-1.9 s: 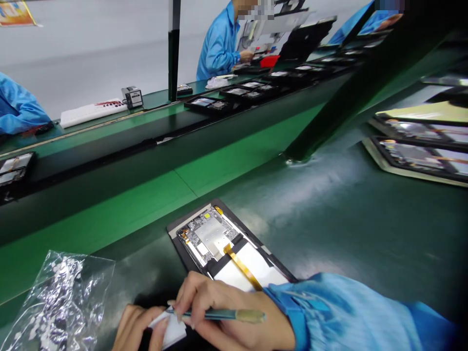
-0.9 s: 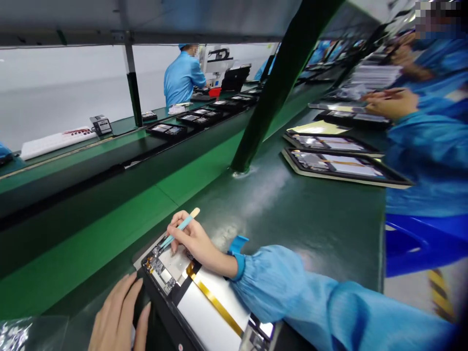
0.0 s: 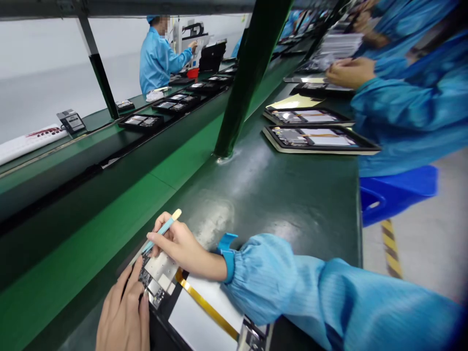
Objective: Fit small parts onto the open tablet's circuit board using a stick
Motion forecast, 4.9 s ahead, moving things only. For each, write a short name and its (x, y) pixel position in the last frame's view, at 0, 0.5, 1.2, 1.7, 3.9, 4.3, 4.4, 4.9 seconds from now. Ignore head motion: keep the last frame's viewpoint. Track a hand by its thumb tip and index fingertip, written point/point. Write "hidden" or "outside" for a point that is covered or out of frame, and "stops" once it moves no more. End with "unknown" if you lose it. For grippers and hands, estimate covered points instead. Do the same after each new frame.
blue tweezers-like stick with yellow end: (162, 230) (155, 229) (135, 256) (143, 252) (142, 254) (144, 252) (142, 255) (146, 255)
left hand: (144, 296)/(145, 283) (128, 291)/(121, 278) (128, 278)/(128, 280) (126, 276)/(130, 283) unknown
right hand: (147, 234)/(157, 233) (146, 237)/(143, 252) (137, 267)/(143, 273) (142, 265)/(141, 278) (141, 277)/(136, 278) stops

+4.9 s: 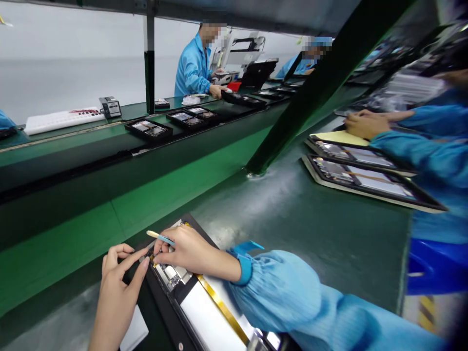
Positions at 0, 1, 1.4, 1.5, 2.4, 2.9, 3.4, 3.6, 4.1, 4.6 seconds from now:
blue tweezers-like stick with yellow end: (165, 240) (166, 240) (166, 241) (165, 239) (165, 231) (161, 232) (160, 232) (160, 235) (159, 238) (162, 224)
right hand: (156, 259)/(156, 256) (157, 259)/(155, 256) (158, 257)/(158, 256) (158, 258)/(158, 257) (157, 255)/(158, 251) (160, 257)/(158, 254) (157, 255)/(159, 252) (158, 255)/(159, 252) (159, 253)/(159, 253) (153, 244)/(154, 243)

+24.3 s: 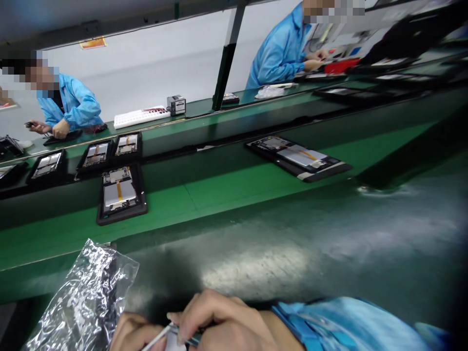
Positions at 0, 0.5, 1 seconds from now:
blue tweezers-like stick with yellow end: (195, 341) (236, 346) (252, 244)
right hand: outside (200, 339)/(189, 349) (237, 253)/(238, 252)

